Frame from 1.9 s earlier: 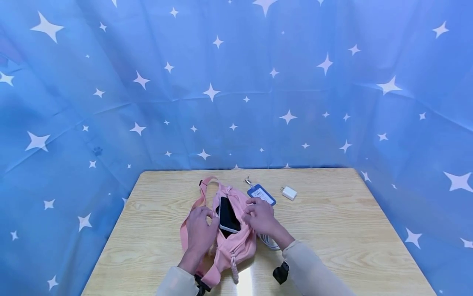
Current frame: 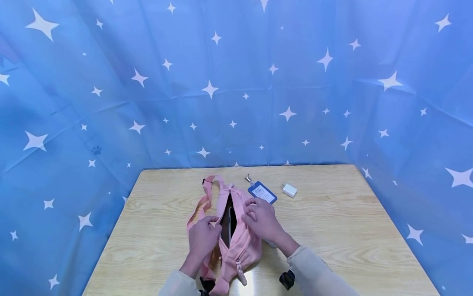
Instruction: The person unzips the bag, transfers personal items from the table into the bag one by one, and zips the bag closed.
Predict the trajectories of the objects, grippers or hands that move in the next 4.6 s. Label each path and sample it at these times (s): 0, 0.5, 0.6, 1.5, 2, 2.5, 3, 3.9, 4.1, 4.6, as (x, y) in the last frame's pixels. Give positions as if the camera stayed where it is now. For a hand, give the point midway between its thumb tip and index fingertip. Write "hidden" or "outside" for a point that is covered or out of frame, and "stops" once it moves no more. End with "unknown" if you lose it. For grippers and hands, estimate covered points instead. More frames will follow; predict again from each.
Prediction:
pink waist bag: (233, 230) (218, 224) (213, 224) (211, 223) (211, 223) (211, 223) (212, 222) (215, 222) (215, 223) (211, 221)
coiled white cable: (269, 237) (269, 237) (269, 237) (272, 225) (280, 219) (268, 201) (226, 190) (224, 196) (224, 196) (216, 199)
left hand: (224, 222) (207, 209) (203, 209) (204, 208) (205, 208) (207, 207) (210, 205) (216, 201) (214, 203) (203, 206)
right hand: (250, 217) (272, 214) (276, 219) (280, 238) (287, 228) (273, 209) (235, 197) (230, 206) (231, 205) (223, 208)

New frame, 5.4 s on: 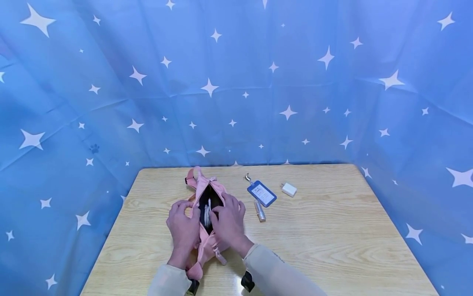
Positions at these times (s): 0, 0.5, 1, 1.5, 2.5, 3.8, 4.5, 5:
small silver tube: (260, 211) (260, 211) hidden hidden (258, 210) (229, 192) (219, 195) hidden
left hand: (200, 207) (202, 207) (208, 206) (207, 205) (209, 206) (212, 206) stops
right hand: (217, 212) (234, 205) (238, 207) (266, 205) (267, 216) (236, 194) (229, 204) (226, 201)

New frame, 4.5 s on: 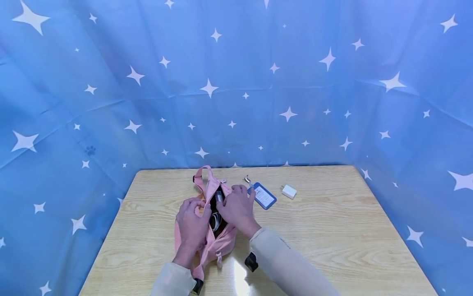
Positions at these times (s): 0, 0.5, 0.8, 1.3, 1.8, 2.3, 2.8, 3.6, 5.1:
blue ID badge holder with clip: (262, 196) (262, 196) (262, 196) (262, 196) (260, 195) (261, 196) (261, 196) (261, 207) (253, 203)
right hand: (229, 207) (226, 204) (226, 202) (239, 191) (267, 193) (272, 199) (273, 200) (274, 208) (265, 203)

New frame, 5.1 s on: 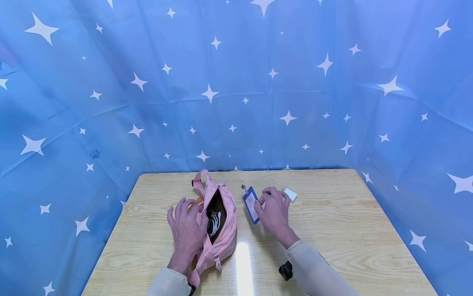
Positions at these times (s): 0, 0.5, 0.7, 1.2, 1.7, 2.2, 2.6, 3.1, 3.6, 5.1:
blue ID badge holder with clip: (252, 206) (235, 206) (230, 213) (217, 213) (216, 214) hidden hidden hidden hidden hidden
white USB wall charger: (290, 195) (290, 195) (290, 195) (290, 195) (290, 195) (290, 195) (290, 195) (290, 195) hidden (275, 196)
right hand: (264, 205) (250, 207) (243, 211) (230, 212) (226, 212) (224, 218) (226, 215) (249, 204) (287, 193) (282, 196)

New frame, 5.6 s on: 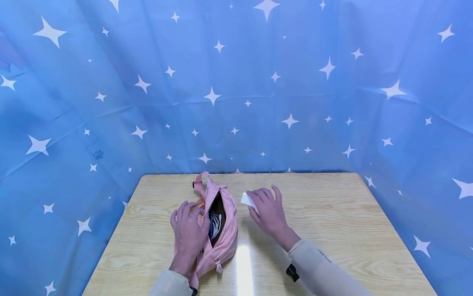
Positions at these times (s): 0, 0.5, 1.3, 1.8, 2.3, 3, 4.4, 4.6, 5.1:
pink waist bag: (216, 228) (216, 228) (215, 229) (216, 229) (215, 229) (219, 230) (231, 234) stops
white USB wall charger: (248, 200) (225, 206) hidden hidden (224, 210) stops
left hand: (210, 216) (211, 216) (212, 217) (213, 218) (212, 218) (218, 219) (234, 225) (234, 225) (233, 199)
right hand: (255, 199) (232, 206) (224, 208) (228, 207) (228, 205) (241, 205) (243, 188) (245, 191) (246, 192)

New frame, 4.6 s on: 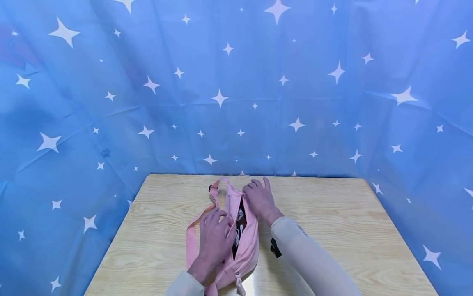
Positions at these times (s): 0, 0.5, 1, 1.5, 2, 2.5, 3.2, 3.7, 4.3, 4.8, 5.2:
left hand: (239, 228) (238, 202) (244, 191) (242, 191) (244, 188) (245, 182) (245, 209) (245, 206) (246, 203) (244, 204) (244, 216)
right hand: (250, 193) (251, 194) (250, 193) (251, 196) (253, 206) (253, 217) (252, 218) (253, 223) (250, 242) (246, 253) (245, 256)

